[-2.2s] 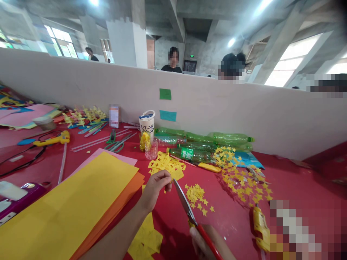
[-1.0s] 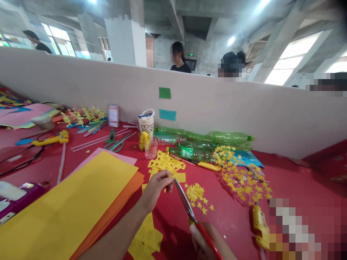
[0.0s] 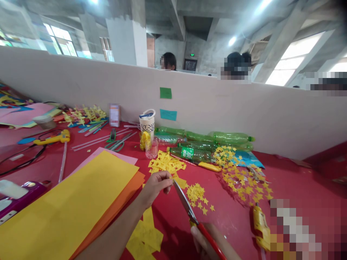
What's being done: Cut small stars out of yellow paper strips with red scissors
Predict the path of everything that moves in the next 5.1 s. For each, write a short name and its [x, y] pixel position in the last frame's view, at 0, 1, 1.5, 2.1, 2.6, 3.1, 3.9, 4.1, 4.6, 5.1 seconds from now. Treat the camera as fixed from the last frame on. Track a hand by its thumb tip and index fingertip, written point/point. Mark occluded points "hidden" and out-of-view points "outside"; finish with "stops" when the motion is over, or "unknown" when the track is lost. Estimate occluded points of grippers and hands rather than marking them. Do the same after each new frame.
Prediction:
red-handled scissors: [195, 220] [195, 220] [195, 219] [194, 219] [192, 220] [192, 219] [192, 219] [191, 219] [197, 212] [217, 207]
yellow paper strip with star cutouts: [179, 182] [180, 182] [180, 176] [179, 174] [180, 175] [179, 176] [179, 177] [179, 177] [177, 180] [188, 184]
left hand: [173, 181]/[171, 186] [172, 178]/[170, 186] [173, 179]/[171, 188] [174, 179]/[173, 187] [175, 180]/[171, 189] [175, 182]/[170, 190] [175, 181]/[172, 191] [174, 182]/[171, 191] [174, 182]/[171, 192] [188, 196]/[191, 199]
right hand: [191, 228]/[194, 240] [193, 225]/[194, 240] [192, 223]/[197, 249] [189, 222]/[193, 251] [189, 221]/[189, 248] [190, 221]/[192, 250] [189, 221]/[194, 251] [189, 221]/[194, 251] [192, 215]/[195, 237] [203, 206]/[209, 225]

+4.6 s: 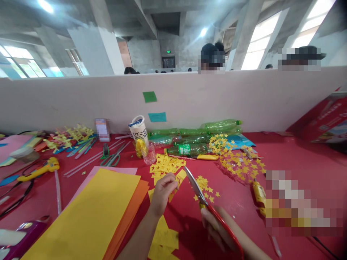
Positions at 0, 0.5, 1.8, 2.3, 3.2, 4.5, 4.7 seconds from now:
red-handled scissors: [204, 203] [220, 193] [211, 203] [204, 210] stops
yellow paper strip with star cutouts: [179, 178] [191, 179] [176, 184] [172, 183] [175, 187] [175, 193] [185, 191]
left hand: [177, 181]/[176, 191] [193, 190]/[197, 192] [180, 178]/[177, 184] [174, 176]/[172, 183] [178, 178]/[177, 183] [175, 178]/[173, 186] [177, 179]/[176, 188]
right hand: [200, 206]/[207, 226] [208, 195]/[217, 211] [200, 210]/[213, 218] [197, 219]/[210, 226] [198, 210]/[207, 232] [196, 213]/[208, 232] [199, 212]/[206, 232]

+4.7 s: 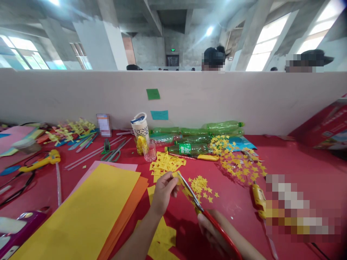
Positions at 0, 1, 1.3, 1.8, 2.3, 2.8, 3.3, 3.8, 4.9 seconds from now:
red-handled scissors: [201, 209] [201, 211] [200, 210] [200, 210] [203, 202] [200, 210] stops
yellow paper strip with star cutouts: [184, 189] [186, 193] [173, 185] [172, 185] [177, 178] [165, 173] stops
left hand: [177, 177]/[176, 186] [177, 177]/[175, 186] [173, 174]/[173, 179] [175, 175]/[175, 185] [189, 184]/[191, 202] [173, 174]/[177, 185] [174, 174]/[176, 186] [174, 175]/[177, 185] [173, 174]/[174, 186]
right hand: [198, 211]/[204, 231] [194, 211]/[203, 232] [195, 212]/[204, 233] [195, 212]/[204, 233] [200, 204]/[204, 229] [196, 213]/[202, 233] [196, 215]/[202, 235] [194, 216]/[200, 237] [193, 214]/[205, 234]

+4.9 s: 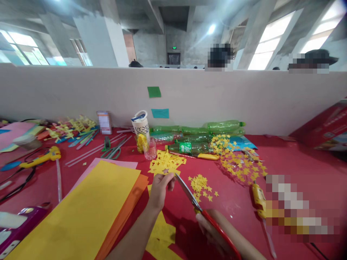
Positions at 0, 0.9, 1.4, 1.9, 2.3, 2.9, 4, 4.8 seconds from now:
yellow paper strip with star cutouts: [166, 171] [165, 187] [165, 187] [164, 186] [162, 182] [166, 168] [174, 168] [172, 168]
left hand: [173, 173]/[174, 185] [180, 177]/[180, 191] [180, 177]/[179, 193] [178, 177]/[179, 191] [175, 176]/[177, 187] [174, 173]/[174, 181] stops
right hand: [193, 212]/[205, 232] [195, 221]/[190, 215] [193, 220]/[189, 214] [195, 218]/[192, 211] [192, 221]/[190, 223] [191, 221]/[190, 228] [194, 211]/[206, 233] [193, 212]/[204, 231]

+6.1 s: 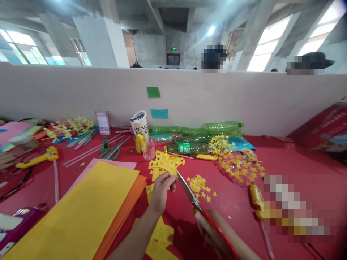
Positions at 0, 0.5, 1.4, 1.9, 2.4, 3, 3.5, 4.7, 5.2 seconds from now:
yellow paper strip with star cutouts: [168, 171] [169, 169] [179, 169] [180, 169] [180, 170] [180, 170] [180, 171] [175, 169] [174, 169]
right hand: [192, 216]/[194, 228] [189, 214]/[202, 230] [193, 213]/[202, 233] [193, 213]/[205, 235] [192, 215]/[206, 235] [195, 215]/[204, 234] [195, 213]/[206, 236] [195, 216]/[201, 234] [196, 212]/[203, 237]

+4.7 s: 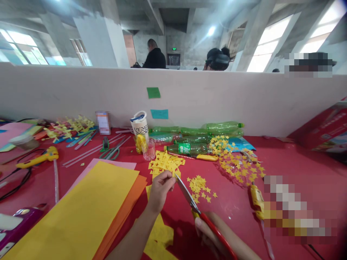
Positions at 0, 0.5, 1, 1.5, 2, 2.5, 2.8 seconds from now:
yellow paper strip with star cutouts: [175, 170] [174, 170] [174, 169] [186, 172] [185, 178] [185, 181] [182, 182]

